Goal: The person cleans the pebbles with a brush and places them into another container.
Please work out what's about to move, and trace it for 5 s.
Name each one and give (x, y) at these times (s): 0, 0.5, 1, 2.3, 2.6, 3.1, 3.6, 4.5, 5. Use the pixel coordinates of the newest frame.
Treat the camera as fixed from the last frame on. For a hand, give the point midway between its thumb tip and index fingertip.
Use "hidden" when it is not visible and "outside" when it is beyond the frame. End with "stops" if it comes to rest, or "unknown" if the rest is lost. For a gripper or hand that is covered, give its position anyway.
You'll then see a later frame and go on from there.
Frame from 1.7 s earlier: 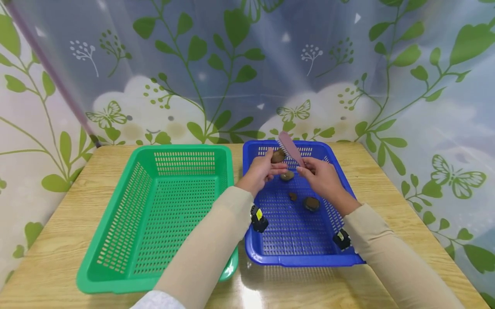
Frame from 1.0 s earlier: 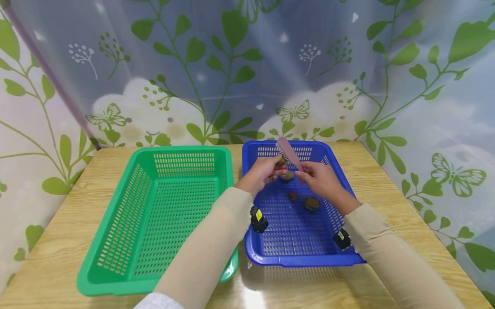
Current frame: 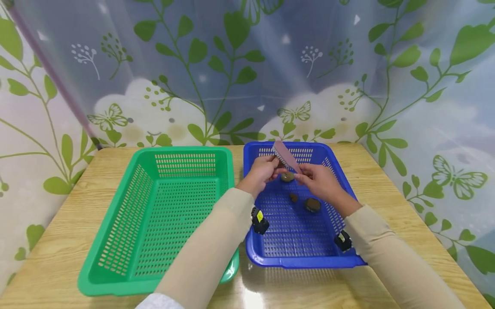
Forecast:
pink brush: (288, 158) (294, 157) (289, 156) (289, 157) (286, 159) (289, 160) (291, 155) (288, 160) (298, 152)
right hand: (293, 172) (299, 170) (295, 169) (294, 170) (292, 172) (295, 173) (297, 167) (295, 173) (302, 164)

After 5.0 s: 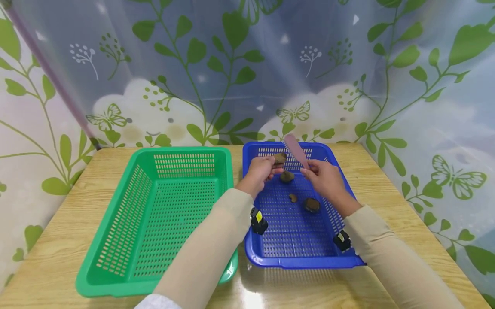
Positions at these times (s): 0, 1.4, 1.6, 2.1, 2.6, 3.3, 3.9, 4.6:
pink brush: (297, 152) (291, 158) (296, 154) (297, 151) (290, 159) (297, 155) (287, 157) (288, 160)
right hand: (302, 164) (296, 170) (301, 167) (301, 164) (296, 174) (303, 167) (293, 170) (294, 171)

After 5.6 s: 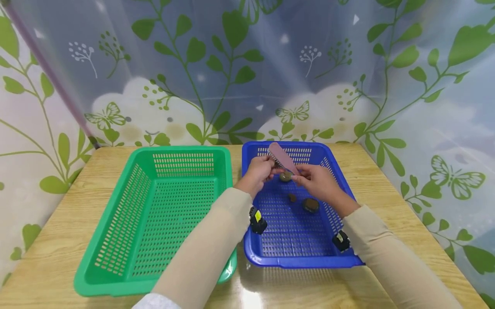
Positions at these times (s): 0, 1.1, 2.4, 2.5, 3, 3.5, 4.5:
pink brush: (284, 160) (288, 155) (295, 156) (299, 152) (295, 153) (287, 160) (298, 152)
right hand: (290, 172) (293, 168) (298, 169) (299, 167) (299, 167) (293, 172) (301, 166)

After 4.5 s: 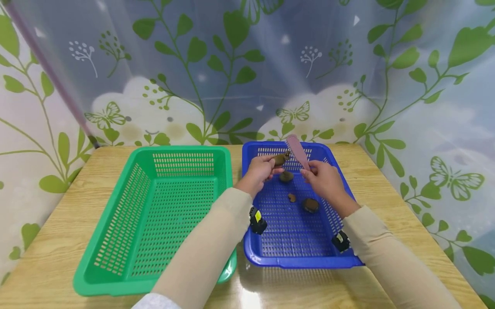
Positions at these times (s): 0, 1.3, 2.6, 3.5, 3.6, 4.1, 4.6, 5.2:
pink brush: (298, 152) (291, 159) (285, 160) (286, 161) (287, 160) (289, 160) (290, 158) (284, 161)
right hand: (301, 166) (296, 173) (291, 173) stops

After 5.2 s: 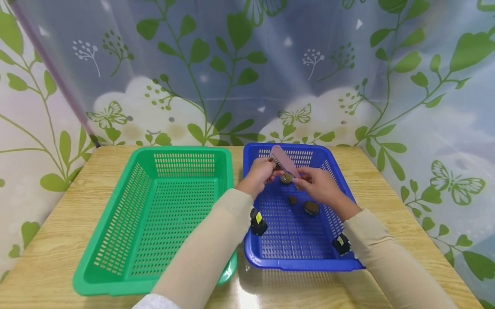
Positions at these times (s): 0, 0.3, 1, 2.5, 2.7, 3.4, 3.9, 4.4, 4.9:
pink brush: (285, 162) (287, 161) (293, 157) (286, 162) (288, 161) (294, 159) (288, 161) (300, 160) (288, 161)
right hand: (291, 175) (293, 176) (296, 171) (291, 176) (293, 176) (297, 173) (293, 176) (302, 173) (293, 175)

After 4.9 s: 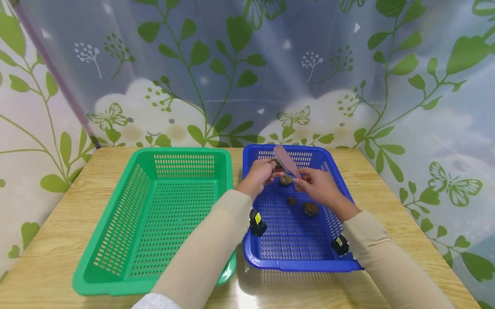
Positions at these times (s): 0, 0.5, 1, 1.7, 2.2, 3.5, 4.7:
flat brown pebble: (278, 166) (278, 167) (282, 163) (280, 163) (282, 162) (279, 158) (206, 147)
pink brush: (287, 162) (286, 163) (299, 159) (289, 159) (299, 156) stops
left hand: (276, 161) (278, 162) (278, 161) (277, 160) (276, 159) (273, 158) (206, 147)
right hand: (292, 176) (291, 177) (300, 173) (293, 173) (300, 169) stops

